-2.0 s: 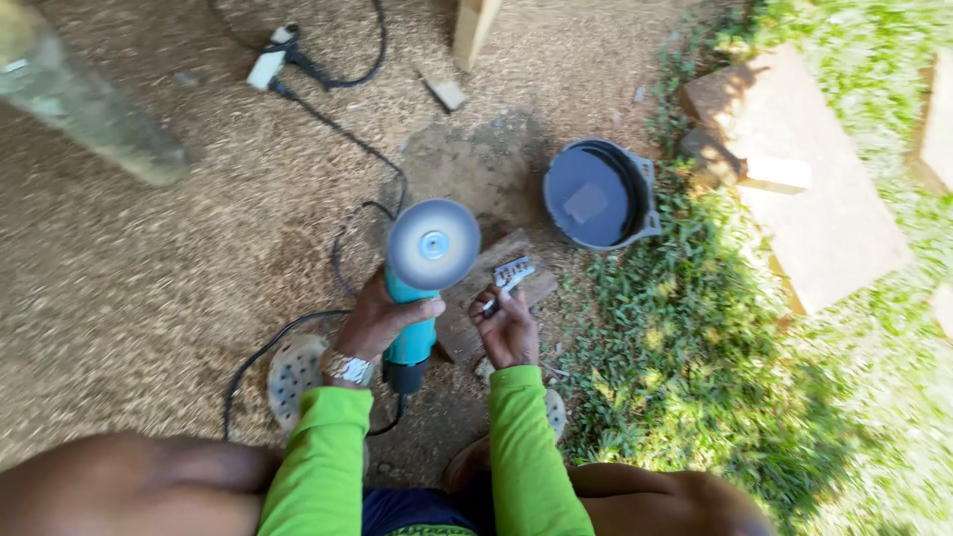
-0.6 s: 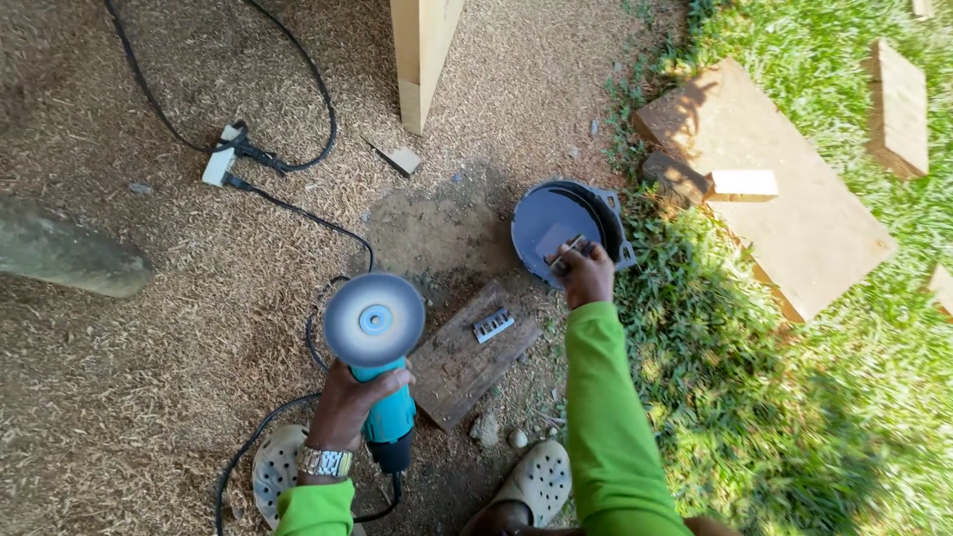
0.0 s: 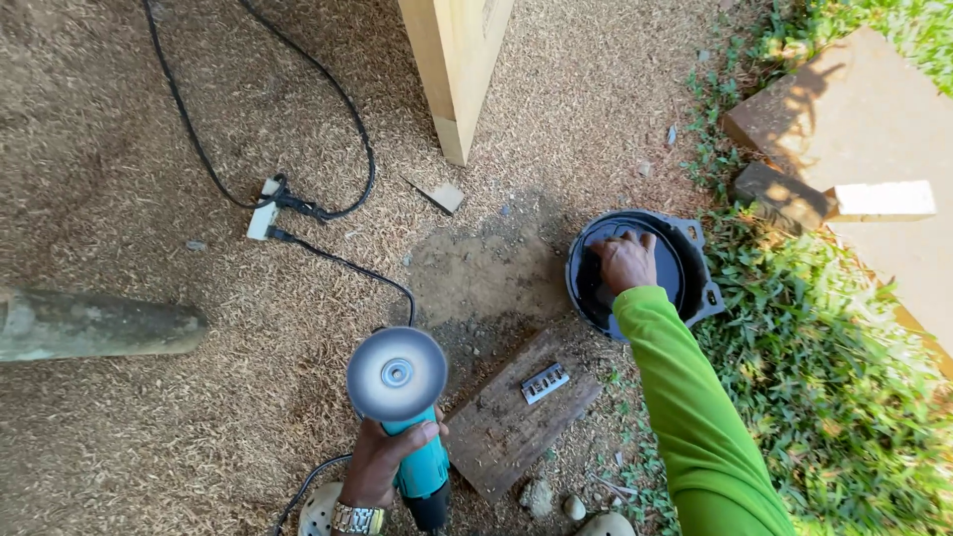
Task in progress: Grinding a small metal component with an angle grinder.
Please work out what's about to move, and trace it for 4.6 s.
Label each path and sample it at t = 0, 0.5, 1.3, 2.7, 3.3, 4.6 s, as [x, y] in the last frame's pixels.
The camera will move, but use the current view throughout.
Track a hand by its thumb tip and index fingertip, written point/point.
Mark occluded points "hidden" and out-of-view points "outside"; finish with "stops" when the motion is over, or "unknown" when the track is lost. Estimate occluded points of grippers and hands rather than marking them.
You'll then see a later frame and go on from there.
teal angle grinder: [410, 421] [412, 421] [405, 428] [435, 427] stops
slotted metal blade holder: [600, 253] [609, 275] [525, 369] [478, 450] stops
left hand: [432, 428]/[424, 386] [437, 432]/[434, 391] [429, 448]/[427, 404] [453, 434]/[433, 392] [456, 441]/[432, 392] [457, 444]/[430, 394]
right hand: [609, 251]/[593, 245] [604, 269]/[596, 261] [529, 395]/[545, 355] [452, 491]/[511, 431] [447, 489]/[507, 425] [451, 488]/[508, 422]

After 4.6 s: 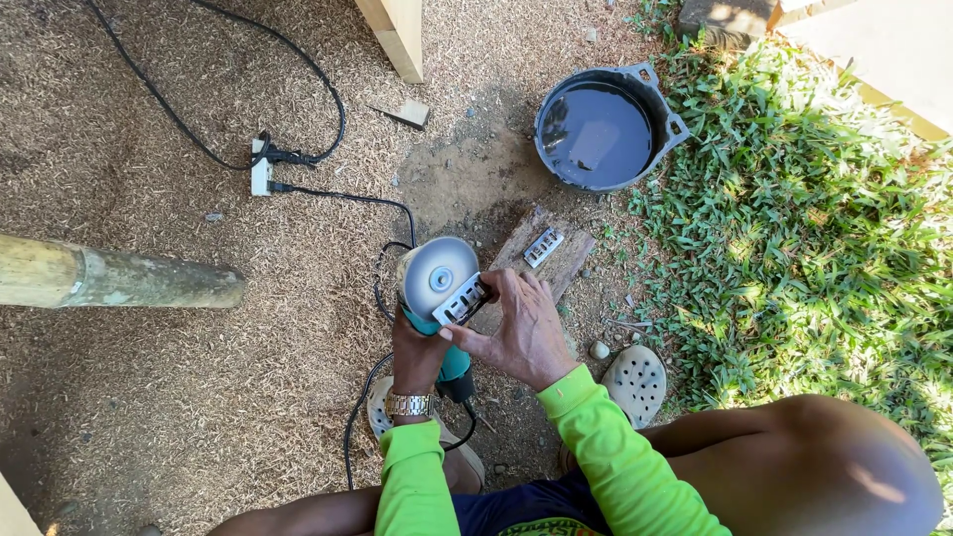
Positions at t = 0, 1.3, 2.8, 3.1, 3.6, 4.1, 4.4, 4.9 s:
slotted metal blade holder: [462, 302] [472, 293] [493, 274] [470, 300] [466, 302] [468, 301] [469, 299] [474, 294]
right hand: [446, 339]/[485, 279] [453, 329]/[493, 274] [473, 307]/[516, 262] [453, 338]/[494, 275] [448, 342]/[489, 279] [451, 339]/[491, 280] [452, 338]/[490, 278] [456, 334]/[495, 273]

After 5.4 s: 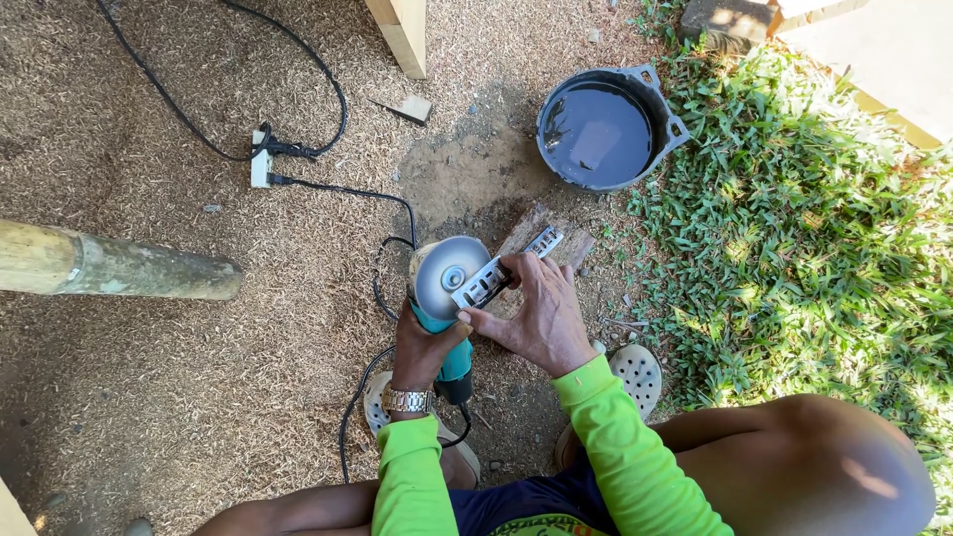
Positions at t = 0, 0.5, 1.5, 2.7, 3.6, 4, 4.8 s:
slotted metal blade holder: [482, 284] [489, 279] [498, 270] [552, 260] [553, 252] [554, 241] [539, 255]
left hand: [467, 324]/[443, 287] [469, 324]/[446, 285] [471, 327]/[453, 289] [457, 313]/[432, 275] [457, 309]/[433, 270] [462, 306]/[443, 272] [467, 309]/[449, 277]
right hand: [463, 322]/[503, 264] [469, 316]/[507, 262] [478, 304]/[520, 257] [603, 255]/[534, 248] [596, 235]/[537, 243] [599, 221]/[537, 239] [540, 255]/[538, 239]

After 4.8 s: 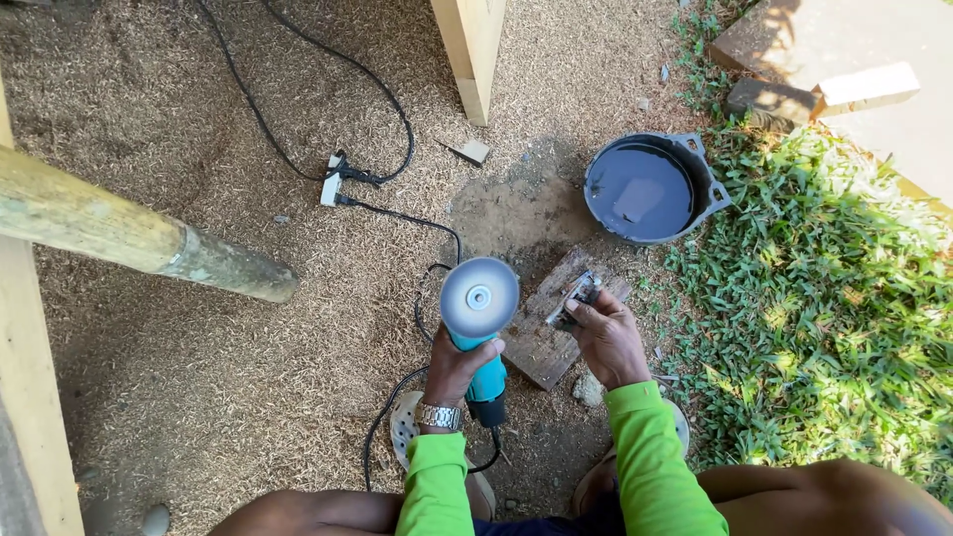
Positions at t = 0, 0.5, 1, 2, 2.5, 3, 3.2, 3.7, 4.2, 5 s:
right hand: [573, 302]/[572, 287] [588, 295]/[591, 276] [601, 302]/[602, 285] [622, 290]/[612, 287] [622, 289]/[612, 287] [619, 288]/[611, 286] [618, 289]/[610, 286] [608, 290]/[608, 282] stops

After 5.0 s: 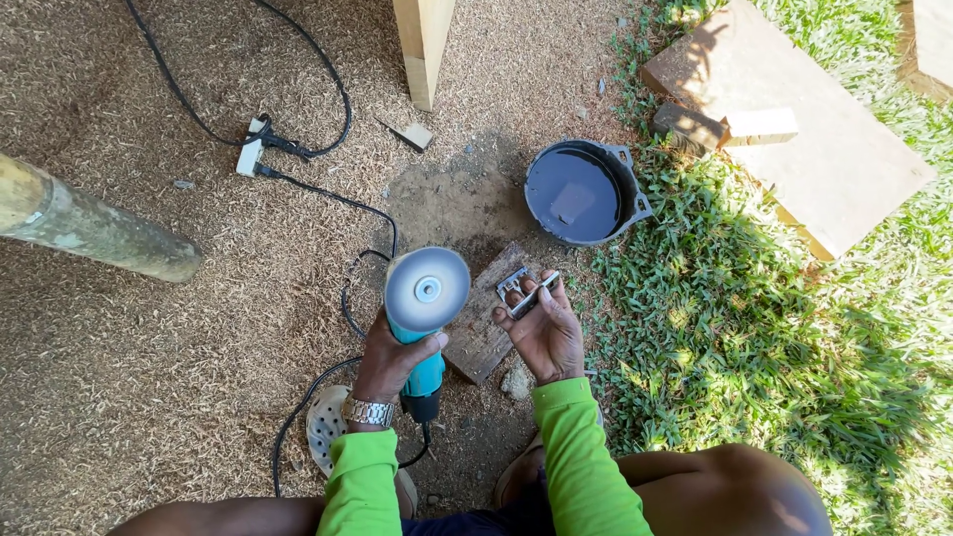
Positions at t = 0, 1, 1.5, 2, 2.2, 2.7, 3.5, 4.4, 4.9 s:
teal angle grinder: [423, 332] [423, 332] [423, 333] [424, 332] [423, 332] [408, 328] [394, 330] [377, 317] [379, 304]
slotted metal blade holder: [533, 295] [536, 293] [538, 298] [537, 296] [544, 295] [513, 312] [469, 327] stops
left hand: [444, 338]/[422, 296] [445, 337]/[423, 294] [445, 338]/[423, 290] [445, 337]/[425, 295] [443, 337]/[422, 291] [431, 335]/[418, 302] [421, 334]/[406, 298] [403, 323]/[413, 298] [400, 313]/[411, 284]
right hand: [544, 291]/[547, 277] [549, 289]/[551, 275] [554, 291]/[553, 282] [557, 290]/[553, 282] [562, 287]/[559, 282] [521, 302]/[522, 299] [509, 297]/[535, 274] [497, 293]/[520, 280] [519, 296]/[536, 283]

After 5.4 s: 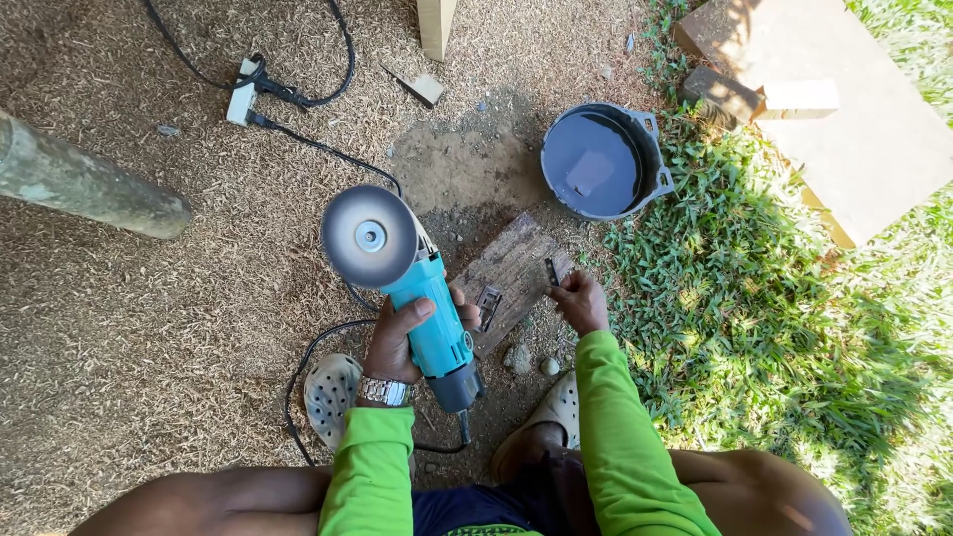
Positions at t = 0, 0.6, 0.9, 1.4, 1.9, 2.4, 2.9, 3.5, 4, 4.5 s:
teal angle grinder: [407, 290] [409, 289] [405, 287] [396, 285] [404, 289] [424, 286] [431, 309] [452, 319] stops
slotted metal blade holder: [552, 274] [537, 281] [539, 281] [592, 162] [591, 163] [632, 206] [661, 291] [587, 315] [550, 316] [551, 313]
left hand: [428, 304]/[442, 272] [436, 303]/[439, 268] [435, 302]/[432, 258] [425, 293]/[429, 268] [433, 292]/[429, 268] [451, 293]/[447, 261] [459, 317]/[448, 278] [477, 328]/[452, 290] [477, 336]/[446, 283] [475, 332]/[443, 286]
right hand: [549, 289]/[563, 291] [514, 292]/[566, 282] [515, 292]/[561, 283] [573, 186]/[607, 159] [568, 190]/[590, 164] [643, 227]/[585, 207] [644, 303]/[577, 254] [535, 329]/[548, 283] [482, 348]/[527, 288] [480, 344]/[525, 289]

